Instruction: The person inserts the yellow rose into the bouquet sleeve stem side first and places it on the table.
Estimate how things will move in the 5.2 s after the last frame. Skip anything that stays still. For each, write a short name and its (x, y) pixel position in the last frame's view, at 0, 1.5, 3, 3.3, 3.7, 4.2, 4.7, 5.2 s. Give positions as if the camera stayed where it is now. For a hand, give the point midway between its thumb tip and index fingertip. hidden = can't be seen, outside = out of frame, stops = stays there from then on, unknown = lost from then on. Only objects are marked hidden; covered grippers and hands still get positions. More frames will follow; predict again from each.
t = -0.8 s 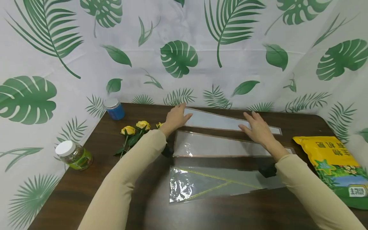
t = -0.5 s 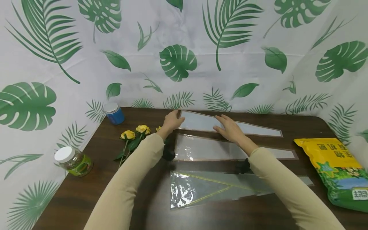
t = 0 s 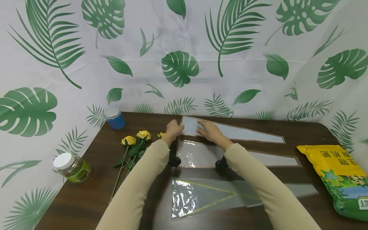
pale blue bouquet sleeve: (229, 132) (235, 136) stops
yellow rose: (135, 152) (135, 152) (135, 152) (135, 152) (135, 152) (135, 152) (135, 152) (131, 161)
left hand: (181, 123) (191, 128) (181, 127) (163, 134) (145, 144) (133, 155) (132, 160) (133, 162)
right hand: (199, 126) (198, 124) (205, 120) stops

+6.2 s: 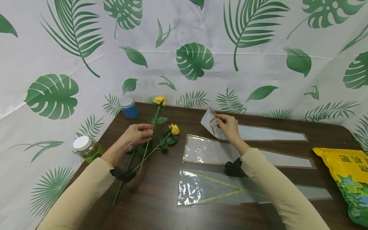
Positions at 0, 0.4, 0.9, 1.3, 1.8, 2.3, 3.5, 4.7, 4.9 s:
yellow rose: (152, 131) (170, 120) (179, 103) (177, 97) (184, 105) (191, 114) (196, 116) (205, 122) (205, 122)
left hand: (154, 129) (171, 116) (182, 102) (180, 95) (186, 103) (192, 109) (189, 105) (197, 113) (191, 109)
right hand: (217, 117) (217, 117) (217, 117) (216, 117) (213, 116) (210, 114) (209, 115) (210, 112) (210, 112)

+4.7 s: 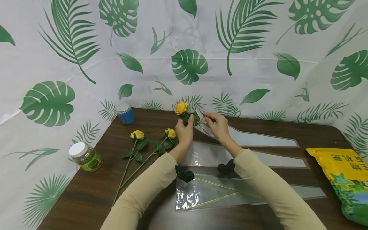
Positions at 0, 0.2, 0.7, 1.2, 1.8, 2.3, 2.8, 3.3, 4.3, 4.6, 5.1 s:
pale blue bouquet sleeve: (241, 138) (242, 138) (241, 138) (242, 137) (241, 137) (241, 136) (241, 133) (233, 132) (238, 130) stops
yellow rose: (201, 125) (201, 124) (201, 125) (207, 130) (208, 132) (208, 133) (206, 131) (221, 132) (229, 131) stops
left hand: (193, 116) (187, 113) (184, 111) (192, 115) (200, 124) (201, 126) (204, 126) (201, 126) (204, 127) (199, 127) (199, 129)
right hand: (206, 115) (206, 115) (205, 116) (205, 115) (205, 115) (204, 116) (203, 117) (235, 131) (240, 132) (241, 131) unknown

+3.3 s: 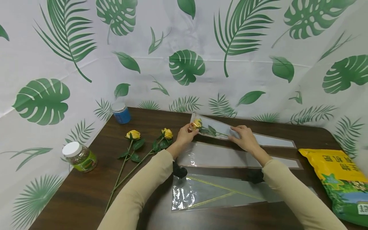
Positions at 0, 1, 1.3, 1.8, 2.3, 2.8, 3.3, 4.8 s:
pale blue bouquet sleeve: (230, 132) (235, 131) stops
pale pink bouquet sleeve: (229, 157) (229, 157) (229, 157) (229, 157) (229, 157) (229, 157) (242, 153) (235, 150)
yellow rose: (218, 133) (226, 131) stops
left hand: (197, 126) (201, 127) (196, 127) (195, 130) (190, 131) (177, 149) (180, 153) (187, 148)

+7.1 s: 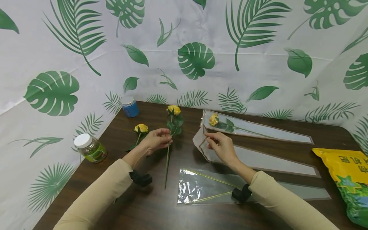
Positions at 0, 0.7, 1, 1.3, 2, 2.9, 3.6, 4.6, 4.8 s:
yellow rose: (170, 139) (170, 114) (177, 122) (183, 128) (191, 135) (196, 139) (197, 140) (201, 141) (203, 142)
left hand: (172, 134) (167, 108) (175, 116) (183, 123) (187, 125) (192, 132) (186, 130) (181, 126) (184, 127)
right hand: (207, 137) (207, 137) (206, 136) (205, 135) (204, 132) (205, 130) stops

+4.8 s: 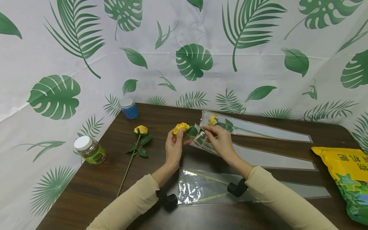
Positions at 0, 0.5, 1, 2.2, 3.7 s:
yellow rose: (202, 142) (208, 146) (211, 149) (223, 153) (233, 156)
left hand: (183, 128) (190, 133) (194, 136) (198, 145) (204, 155)
right hand: (206, 130) (205, 131) (204, 131) (230, 148) (243, 153)

